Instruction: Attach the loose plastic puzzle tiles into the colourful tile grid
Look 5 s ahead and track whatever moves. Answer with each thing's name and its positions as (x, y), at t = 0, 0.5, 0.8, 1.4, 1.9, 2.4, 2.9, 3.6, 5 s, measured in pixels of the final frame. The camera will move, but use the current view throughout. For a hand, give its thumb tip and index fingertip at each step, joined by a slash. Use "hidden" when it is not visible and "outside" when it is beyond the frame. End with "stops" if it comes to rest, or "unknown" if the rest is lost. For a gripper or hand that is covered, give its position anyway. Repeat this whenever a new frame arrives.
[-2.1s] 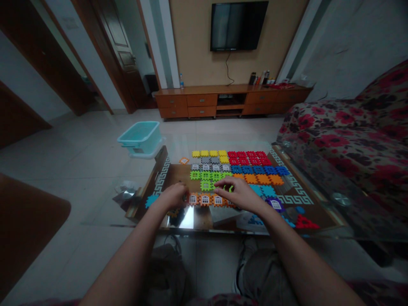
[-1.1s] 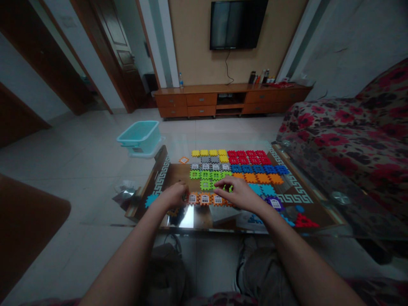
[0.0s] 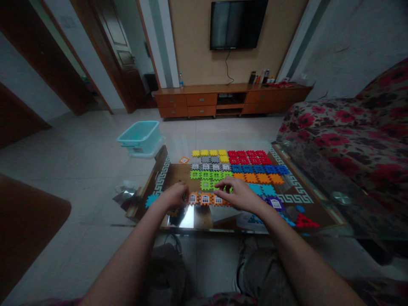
orange tile with white window: (184, 160) (184, 160) (184, 160) (184, 160) (184, 160) (184, 160) (185, 160) (180, 167) (209, 182)
left hand: (187, 203)/(188, 198) (188, 203)/(188, 197) (177, 195)/(181, 190) (158, 190)/(159, 189) (173, 187)/(174, 185) (186, 174)/(188, 165) (187, 172)/(185, 164) (180, 171)/(179, 167) (210, 183)/(207, 175)
right hand: (215, 191)/(215, 190) (215, 191)/(215, 190) (215, 192)/(216, 191) (210, 225)/(209, 228) (207, 229)/(204, 225) (207, 233)/(203, 226) (205, 232)/(203, 225) (204, 231)/(204, 225) (218, 189)/(215, 176)

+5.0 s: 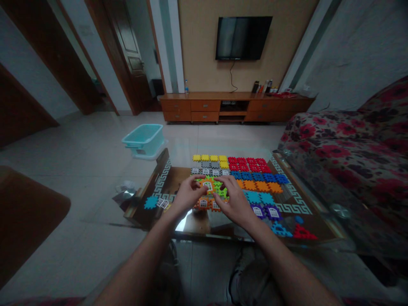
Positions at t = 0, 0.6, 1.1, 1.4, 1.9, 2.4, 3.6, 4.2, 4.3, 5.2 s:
orange tile with white window: (208, 186) (210, 193) (212, 196) (212, 198) (229, 201) (229, 205) stops
left hand: (209, 188)/(206, 179) (210, 193)/(208, 189) (211, 196)/(210, 192) (212, 197)/(211, 194) (208, 193)/(207, 190) (206, 192)/(206, 190) (207, 195)/(207, 191) (208, 196)/(208, 191) stops
right hand: (217, 193)/(214, 181) (213, 201)/(211, 188) (214, 203)/(212, 190) (214, 204)/(213, 192) (232, 206)/(231, 197) (231, 211)/(230, 202) stops

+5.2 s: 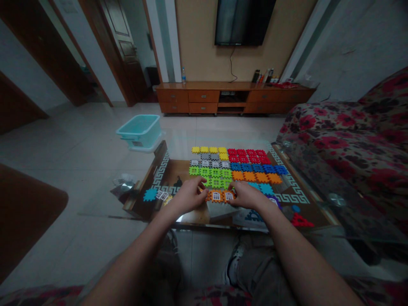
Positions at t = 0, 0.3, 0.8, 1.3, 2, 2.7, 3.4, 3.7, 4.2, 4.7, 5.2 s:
plain turquoise square tile: (150, 195) (150, 195) (150, 195) (150, 195) (150, 195) (150, 195) hidden hidden hidden hidden (177, 174)
left hand: (208, 190)/(208, 183) (209, 190)/(208, 184) (209, 192)/(208, 184) (208, 192)/(208, 184) (209, 193)/(208, 185) (209, 195)/(208, 186) (171, 184)/(172, 181) (155, 191)/(153, 187) (156, 197)/(153, 192) (157, 197)/(153, 186) (181, 178)/(178, 173)
right hand: (231, 201)/(231, 194) (231, 201)/(231, 194) (231, 200)/(231, 194) (231, 201)/(231, 194) (232, 198)/(231, 190) (231, 197)/(229, 189) (231, 192)/(228, 188) (230, 192)/(228, 190) (230, 192)/(227, 190) (229, 191)/(227, 190) (222, 190)/(220, 186)

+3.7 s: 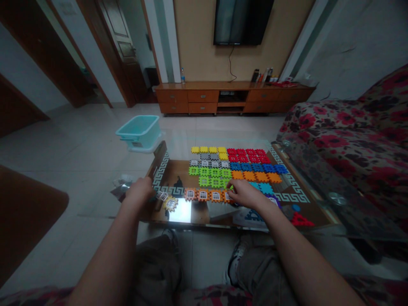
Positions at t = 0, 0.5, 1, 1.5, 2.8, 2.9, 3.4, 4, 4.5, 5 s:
plain turquoise square tile: hidden hidden hidden (176, 174) (207, 182) (208, 181) (208, 183) (189, 178) stops
left hand: (155, 192)/(153, 187) (156, 197)/(153, 192) (157, 197)/(153, 187) (181, 178)/(177, 173) (205, 185)/(203, 175) (204, 187)/(203, 174) (202, 191)/(205, 179) (186, 183)/(185, 177) stops
right hand: (230, 192)/(227, 190) (229, 191)/(227, 190) (229, 191)/(227, 190) (222, 190)/(220, 186) (213, 183)/(213, 182) (214, 182)/(214, 181) (214, 184)/(213, 182) (216, 182)/(214, 181) stops

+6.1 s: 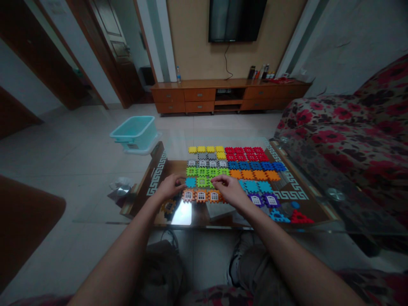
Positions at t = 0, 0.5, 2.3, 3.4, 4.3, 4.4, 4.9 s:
yellow tile with white window: (168, 207) (168, 207) (178, 204) (206, 184) stops
left hand: (185, 186)/(186, 178) (185, 186)/(186, 177) (175, 208)/(183, 200) (204, 187)/(200, 182) (203, 188)/(198, 178) (203, 190)/(199, 179) (201, 190)/(201, 185)

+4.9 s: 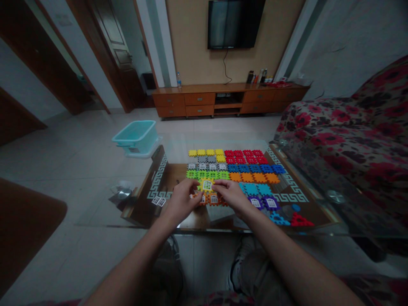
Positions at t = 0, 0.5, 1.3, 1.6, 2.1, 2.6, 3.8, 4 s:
yellow tile with white window: (207, 185) (207, 186) (192, 162) stops
left hand: (201, 193)/(201, 188) (201, 192)/(201, 189) (189, 166)/(187, 166) (189, 159)/(188, 159) (189, 161)/(188, 162) (190, 160)/(189, 161) (184, 162)/(188, 157) (181, 161)/(186, 156)
right hand: (212, 186)/(211, 185) (211, 186)/(211, 185) (211, 189)/(207, 185) (210, 188)/(206, 185) (211, 187)/(207, 184) (209, 188)/(206, 186) (207, 187)/(203, 186) (205, 189)/(201, 188)

